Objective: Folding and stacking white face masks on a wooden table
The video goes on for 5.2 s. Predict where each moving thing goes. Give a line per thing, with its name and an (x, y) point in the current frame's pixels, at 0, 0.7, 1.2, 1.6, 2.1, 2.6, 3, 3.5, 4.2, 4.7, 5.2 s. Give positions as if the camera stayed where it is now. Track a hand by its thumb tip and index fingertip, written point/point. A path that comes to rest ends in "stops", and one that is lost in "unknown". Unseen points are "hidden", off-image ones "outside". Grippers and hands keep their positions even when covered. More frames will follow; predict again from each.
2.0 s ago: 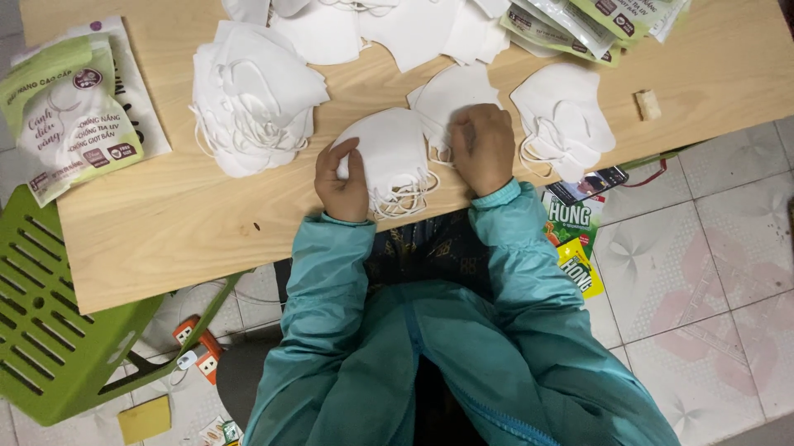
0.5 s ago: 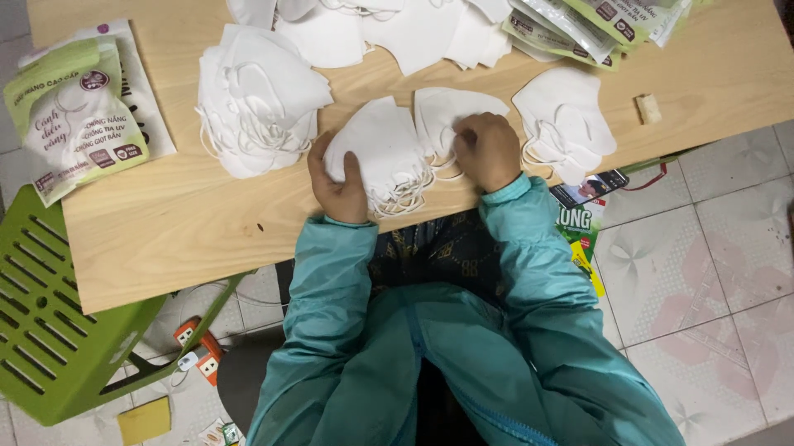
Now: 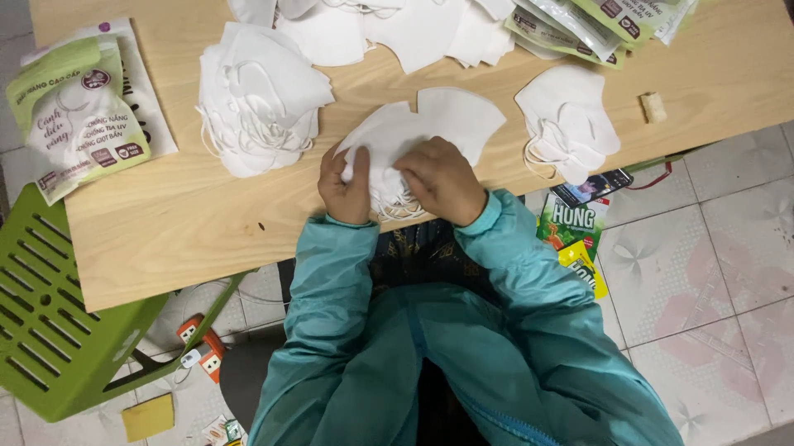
stack of white face masks: (378, 151) (384, 153) (384, 154) (387, 155) (384, 152) (386, 151) (394, 148) (426, 98) (403, 154) (394, 152) (395, 157)
white folded face mask: (462, 118) (456, 113) (416, 145) (406, 148) (462, 108) (393, 150) hidden hidden hidden hidden hidden
small bunch of white face masks: hidden hidden hidden hidden hidden hidden hidden (493, 100) (475, 101) stops
left hand: (359, 153)/(358, 147) (354, 150)/(352, 152) (349, 148)/(355, 150) (355, 149)/(360, 147) (346, 149)/(352, 146) (358, 150)/(353, 148) (359, 149)/(351, 144) (397, 91)/(369, 94) (377, 153)/(383, 140) (375, 148)/(379, 145) (365, 151)/(345, 123)
right hand: (409, 173)/(399, 164) (476, 105)/(487, 93) (423, 129)/(441, 113) (423, 145)/(425, 114) (504, 106)/(511, 95) (427, 121)/(425, 111) (457, 138)/(462, 118) (501, 139)/(532, 118) (477, 127)/(481, 118) (426, 165)/(429, 158) (460, 138)/(469, 117)

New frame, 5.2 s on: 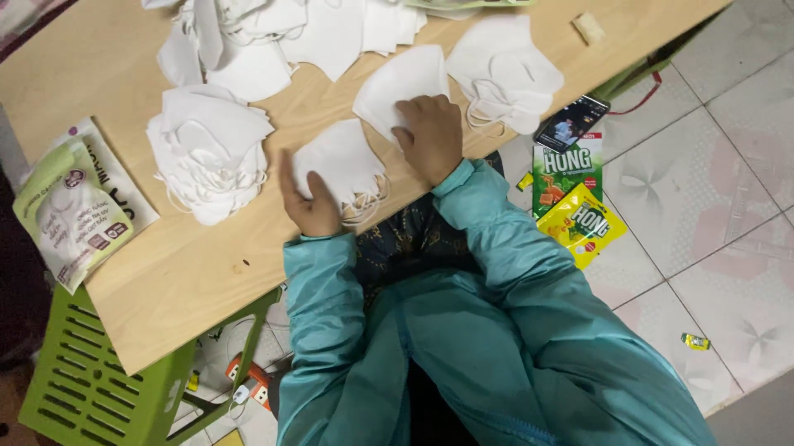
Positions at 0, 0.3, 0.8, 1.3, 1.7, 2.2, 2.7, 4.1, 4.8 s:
left hand: (310, 171)/(280, 152) (309, 173)/(304, 157) (315, 171)/(306, 164) (312, 176)/(309, 163) (314, 174)/(310, 162) (317, 175)/(315, 162) (299, 176)/(309, 164) (314, 170)/(293, 153) (314, 175)/(312, 164)
right hand: (396, 130)/(397, 107) (393, 114)/(391, 107) (336, 187)/(327, 179) (398, 121)/(397, 112) (336, 194)/(331, 184) (400, 131)/(397, 114) (361, 160)/(349, 154) (391, 122)/(389, 102) (347, 182)/(333, 169)

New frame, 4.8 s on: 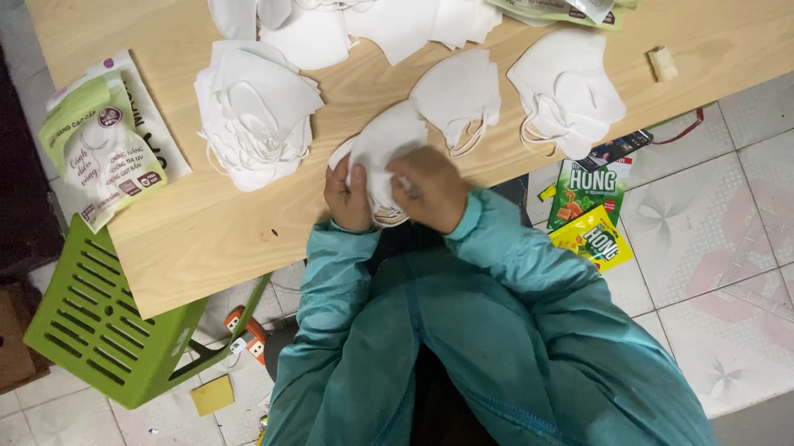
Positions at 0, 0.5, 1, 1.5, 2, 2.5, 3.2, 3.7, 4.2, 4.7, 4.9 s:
stack of white face masks: (378, 167) (384, 161) (385, 163) (381, 152) (389, 163) (380, 159) (464, 95) (372, 138) (383, 145) stops
small bunch of white face masks: (457, 90) (457, 90) (457, 90) (457, 90) (458, 93) (393, 143) hidden hidden hidden hidden hidden
left hand: (357, 164)/(356, 152) (356, 162)/(345, 145) (361, 164)/(360, 153) (368, 165)/(360, 154) (364, 163)/(363, 155) (356, 169)/(355, 158) (436, 87)/(429, 81) (338, 138)/(325, 133) (353, 147)/(320, 125) (357, 146)/(320, 122) (348, 150)/(308, 127)
right hand: (394, 181)/(384, 167) (437, 128)/(442, 114) (453, 114)/(454, 108) (380, 198)/(376, 195) (443, 134)/(443, 116) (395, 181)/(387, 168) (445, 170)/(439, 159) (452, 118)/(461, 95) (461, 105)/(453, 103) (415, 130)/(409, 120) (443, 133)/(445, 111)

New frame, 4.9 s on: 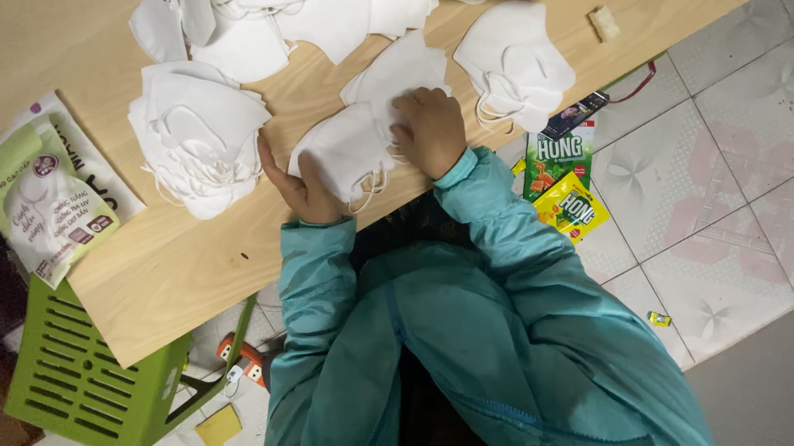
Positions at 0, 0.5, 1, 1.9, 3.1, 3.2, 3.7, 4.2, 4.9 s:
left hand: (298, 162)/(251, 145) (309, 157)/(309, 142) (306, 160)/(287, 143) (301, 162)/(296, 150) (294, 160)/(292, 149) (296, 159)/(299, 148) (290, 161)/(308, 156) (299, 163)/(306, 156) (292, 156)/(253, 151)
right hand: (396, 128)/(395, 105) (381, 128)/(375, 112) (390, 126)/(390, 102) (397, 105)/(393, 91) (375, 142)/(366, 122) (357, 165)/(344, 146) (350, 181)/(336, 164) (347, 178)/(340, 161) (376, 133)/(373, 113)

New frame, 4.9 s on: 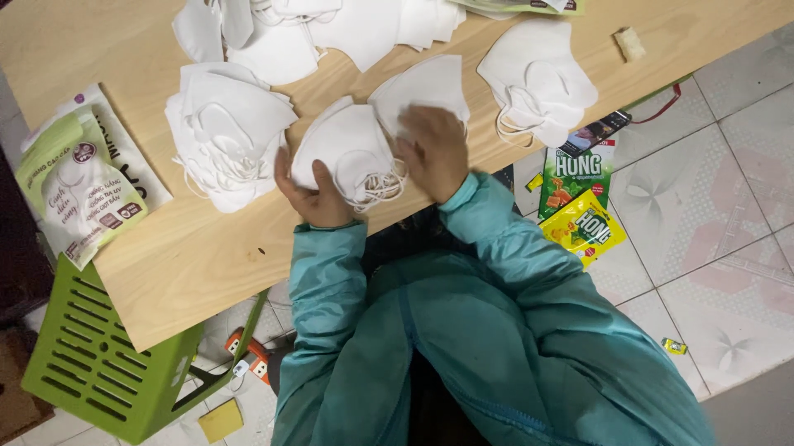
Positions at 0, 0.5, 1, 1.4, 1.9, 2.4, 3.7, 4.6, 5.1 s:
stack of white face masks: (347, 151) (351, 149) (348, 150) (350, 149) (350, 146) (359, 152) (366, 148) (330, 146) (330, 149)
small bunch of white face masks: hidden hidden hidden hidden hidden hidden hidden (410, 148) (433, 106)
left hand: (316, 156)/(280, 149) (321, 159)/(318, 149) (316, 159)/(310, 155) (318, 156)/(299, 150) (328, 158)/(323, 147) (325, 156)/(299, 141) (331, 154)/(327, 147) (299, 163)/(315, 145) (292, 159)/(301, 145)
right hand: (398, 139)/(397, 119) (412, 129)/(404, 107) (391, 143)/(391, 125) (405, 128)/(405, 121) (352, 184)/(343, 175) (407, 137)/(410, 113) (413, 131)/(412, 120) (352, 236)/(348, 225) (362, 175)/(374, 163)

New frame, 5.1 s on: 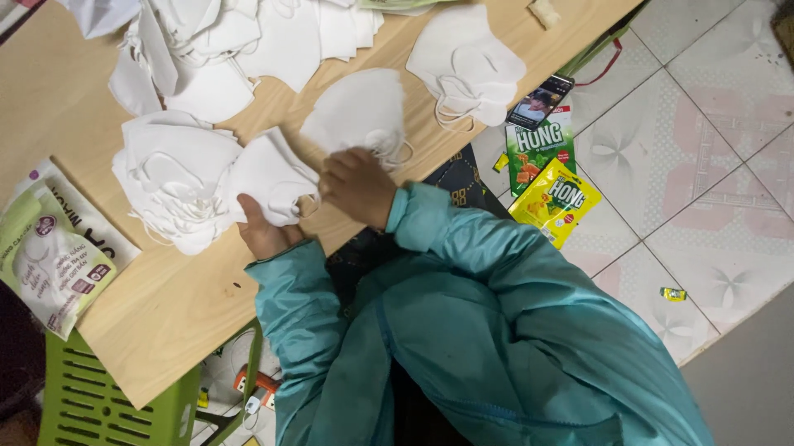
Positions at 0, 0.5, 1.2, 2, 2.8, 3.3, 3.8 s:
stack of white face masks: (273, 176) (291, 176) (304, 176) (306, 179) (311, 179) (305, 181) (304, 179)
small bunch of white face masks: (357, 114) (371, 104) (361, 109) stops
left hand: (236, 193)/(245, 178) (272, 183)/(260, 179) (282, 185)/(274, 174) (279, 184)/(245, 174) (284, 185)/(281, 175) (283, 181)/(282, 179) (273, 186)/(238, 176)
right hand: (317, 193)/(325, 179) (360, 135)/(360, 129) (362, 129)/(352, 122) (387, 122)/(379, 113) (385, 118)/(373, 96) (321, 190)/(308, 184) (378, 116)/(393, 95)

